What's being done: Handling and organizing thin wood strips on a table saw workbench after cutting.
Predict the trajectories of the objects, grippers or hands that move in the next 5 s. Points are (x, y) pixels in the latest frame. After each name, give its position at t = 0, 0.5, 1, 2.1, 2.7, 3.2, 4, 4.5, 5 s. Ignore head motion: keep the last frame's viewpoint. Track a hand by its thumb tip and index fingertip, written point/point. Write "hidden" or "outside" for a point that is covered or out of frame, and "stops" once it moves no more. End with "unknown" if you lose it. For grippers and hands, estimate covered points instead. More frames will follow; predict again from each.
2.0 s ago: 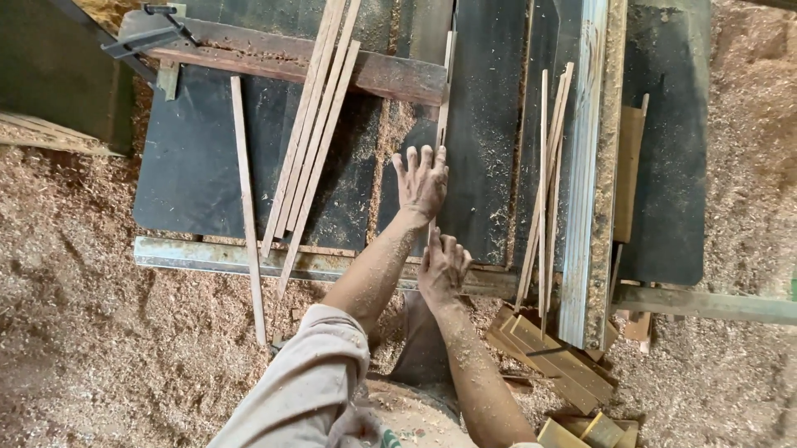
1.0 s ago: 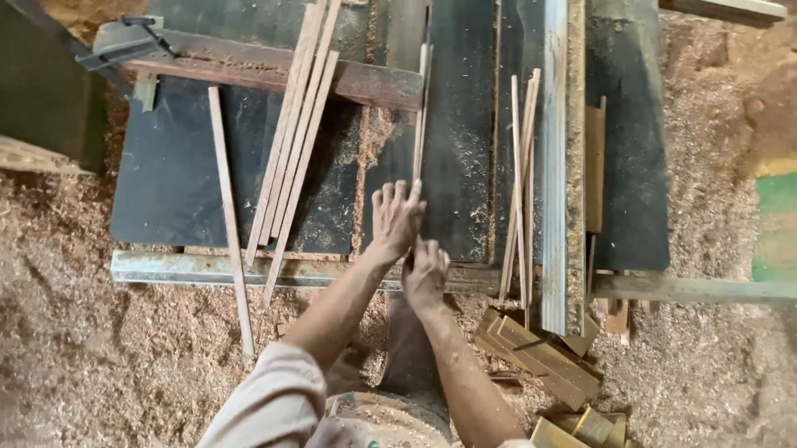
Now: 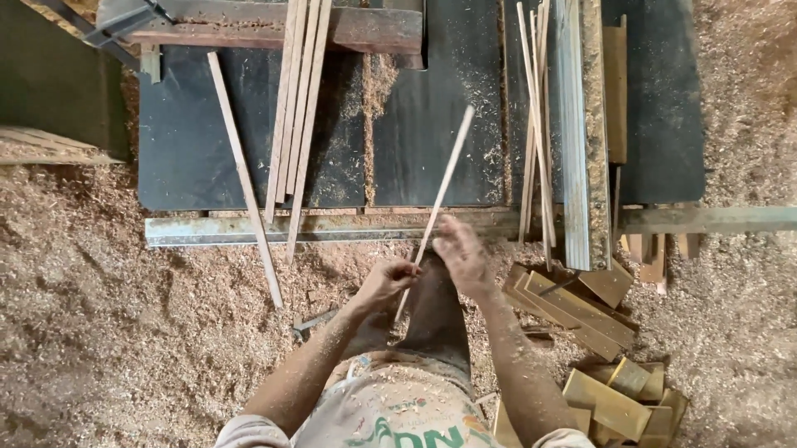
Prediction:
thin wood strip: (436, 212) (396, 291) (395, 286) (644, 111) (629, 122) stops
thin wood strip: (245, 180) (245, 180) (245, 180) (245, 180) (248, 185) (344, 168) (434, 194) (435, 187) (431, 167)
left hand: (413, 282)/(419, 273) (378, 296)/(384, 287) (384, 299)/(387, 289) (258, 228)/(224, 226) (271, 242)/(277, 241) (366, 255)/(370, 247) (440, 249)/(444, 249) (439, 238)/(435, 225) (446, 181)/(433, 154)
right hand: (433, 239)/(437, 223) (379, 297)/(375, 293) (384, 292)/(383, 289) (635, 195)/(637, 191) (359, 258)/(358, 247) (366, 304)/(366, 290) (427, 305)/(428, 292) (432, 293)/(430, 282) (429, 281)/(439, 260)

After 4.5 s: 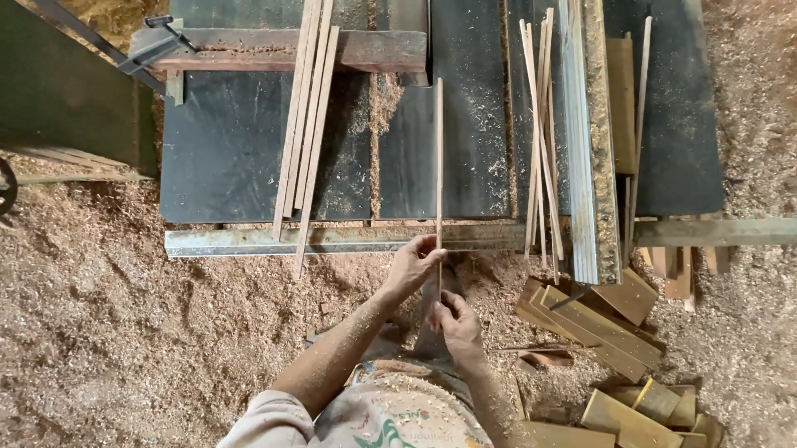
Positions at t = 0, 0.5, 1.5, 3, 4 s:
thin wood strip: (440, 199) (437, 179) (432, 153) (421, 60) (488, 281)
left hand: (442, 250)/(438, 237) (450, 193)/(437, 167) (437, 164)/(434, 145) (409, 183)/(404, 175) (469, 253)/(481, 228)
right hand: (435, 305)/(433, 293) (433, 293)/(444, 271) (428, 267)/(435, 244) (425, 159)/(428, 148) (540, 361)/(524, 335)

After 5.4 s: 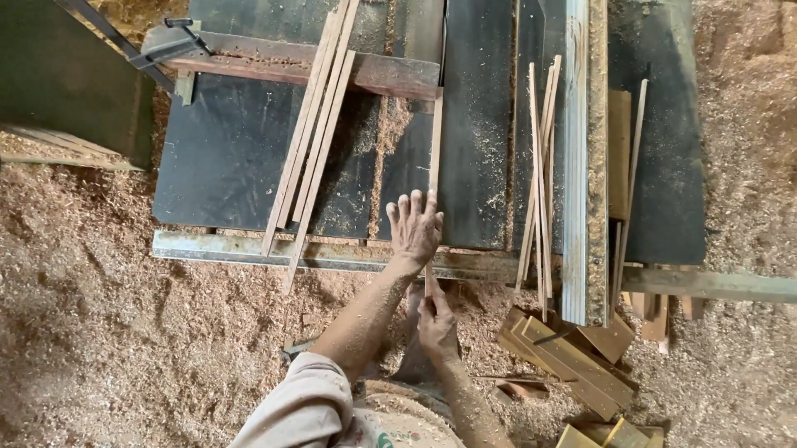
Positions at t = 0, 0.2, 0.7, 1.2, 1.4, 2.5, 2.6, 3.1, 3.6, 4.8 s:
thin wood strip: (433, 193) (431, 185) (431, 150) (430, 112) (430, 95) (429, 239) (432, 241) (467, 234) (683, 170) (645, 167)
thin wood offcut strip: hidden hidden hidden hidden hidden hidden (460, 236) (541, 180) stops
flat yellow-brown wooden board: (619, 154) (619, 154) (619, 154) (619, 154) (619, 154) (619, 154) (619, 154) (619, 154) (619, 154) (630, 140)
left hand: (439, 215)/(430, 192) (439, 207)/(430, 185) (436, 177)/(430, 158) (439, 159)/(431, 139) (435, 163)/(431, 147) (439, 293)/(432, 287) (439, 293)/(435, 288) (455, 299)/(466, 295) (403, 237)/(400, 225) (333, 175)/(289, 157)
right hand: (427, 300)/(431, 276) (426, 291)/(431, 268) (425, 262)/(429, 238) (424, 223)/(429, 199) (426, 205)/(432, 182) (419, 328)/(424, 310) (440, 322)/(445, 308) (483, 278)/(485, 269) (638, 254)/(642, 250) (628, 168)/(645, 163)

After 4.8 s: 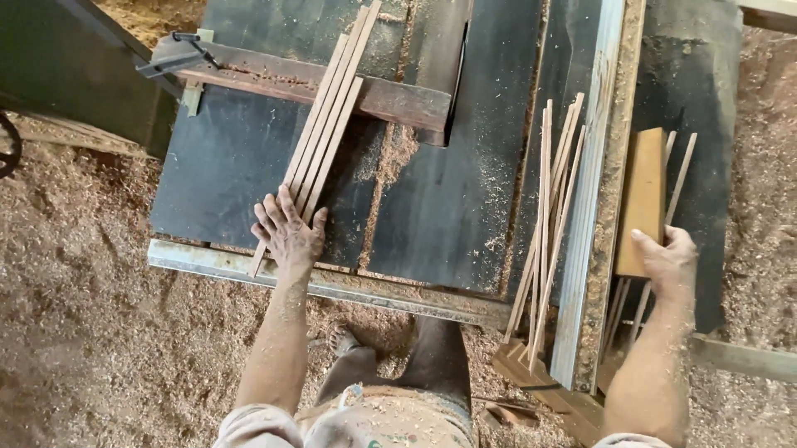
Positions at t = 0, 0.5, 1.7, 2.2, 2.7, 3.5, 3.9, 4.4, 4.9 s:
flat yellow-brown wooden board: (643, 202) (498, 216) (662, 229) (647, 202) (634, 179) stops
thin wood strip: (319, 184) (319, 184) (319, 184) (324, 172) (310, 169) (416, 288) (420, 288) (432, 270) (440, 239)
left hand: (322, 209)/(280, 187) (321, 211)/(280, 189) (322, 209)/(289, 184) (315, 204)/(290, 185) (304, 200)/(300, 198) (411, 296)/(421, 299) (421, 307)/(423, 308) (383, 266)/(379, 253) (445, 250)/(434, 222)
right hand: (636, 234)/(656, 229) (495, 240)/(509, 233) (658, 263)/(686, 249) unknown

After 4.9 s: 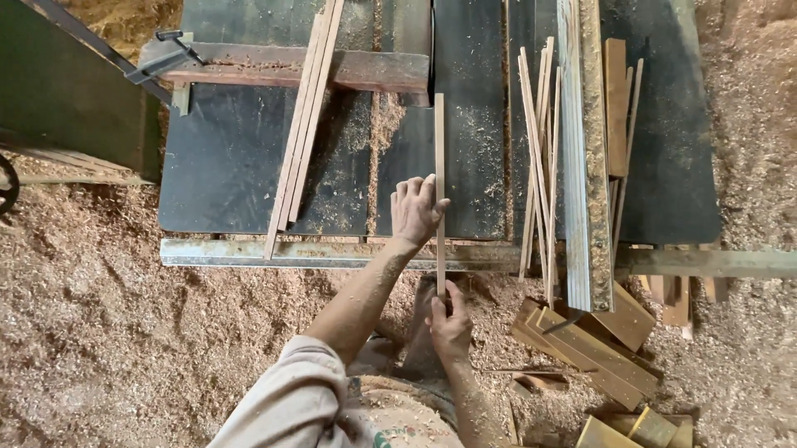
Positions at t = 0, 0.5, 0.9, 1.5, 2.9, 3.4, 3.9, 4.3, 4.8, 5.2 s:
thin wood strip: (440, 199) (434, 179) (430, 170) (429, 144) (424, 43) (433, 248) (460, 194) (434, 201) (430, 182) (427, 164)
left hand: (447, 202)/(432, 177) (441, 182)/(434, 163) (436, 172)/(431, 155) (433, 146)/(430, 129) (395, 233)/(390, 222) (427, 247)/(443, 232) (463, 210)/(460, 213) (445, 220)/(438, 195) (438, 200)/(433, 176) (433, 183)/(429, 162)
right hand: (437, 299)/(445, 282) (431, 282)/(434, 265) (425, 274)/(431, 258) (424, 243)/(429, 226) (423, 141)/(425, 141) (436, 331)/(437, 311) (446, 323)/(447, 303) (434, 306)/(443, 285) (430, 284)/(434, 266) (427, 266)/(429, 249)

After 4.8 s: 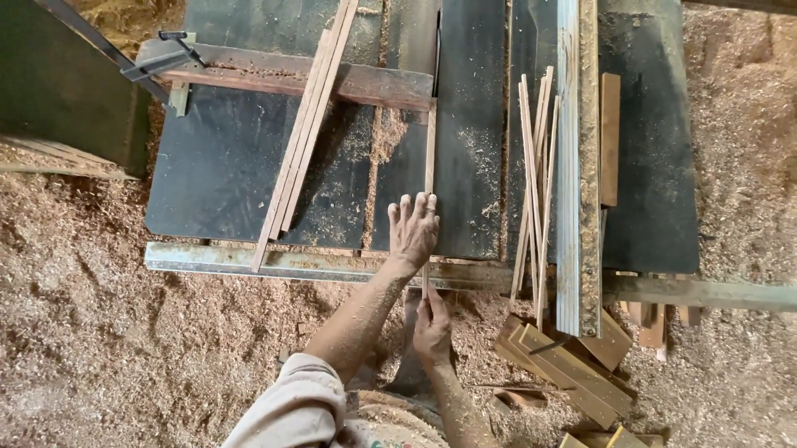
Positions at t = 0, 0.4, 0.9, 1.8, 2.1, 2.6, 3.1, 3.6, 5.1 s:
thin wood strip: (428, 199) (426, 180) (426, 147) (430, 93) (428, 151) (417, 261) (430, 260) (640, 184) (618, 207)
thin wood offcut strip: hidden hidden hidden hidden hidden (426, 241) (529, 204) stops
thin wood strip: (290, 151) (290, 151) (290, 151) (290, 151) (290, 151) (290, 151) (290, 151) (290, 151) (428, 236)
left hand: (435, 218)/(432, 194) (431, 200)/(429, 180) (430, 170)/(429, 151) (429, 158)/(430, 140) (425, 219)/(426, 198) (431, 300)/(425, 280) (437, 300)/(442, 290) (315, 209)/(301, 202) (418, 264)/(413, 251)
right hand: (423, 302)/(428, 283) (422, 283)/(424, 266) (418, 252)/(425, 233) (428, 186)/(429, 171) (420, 249)/(425, 227) (442, 333)/(443, 323) (451, 309)/(456, 296) (604, 292)/(604, 283) (421, 348)/(425, 331)

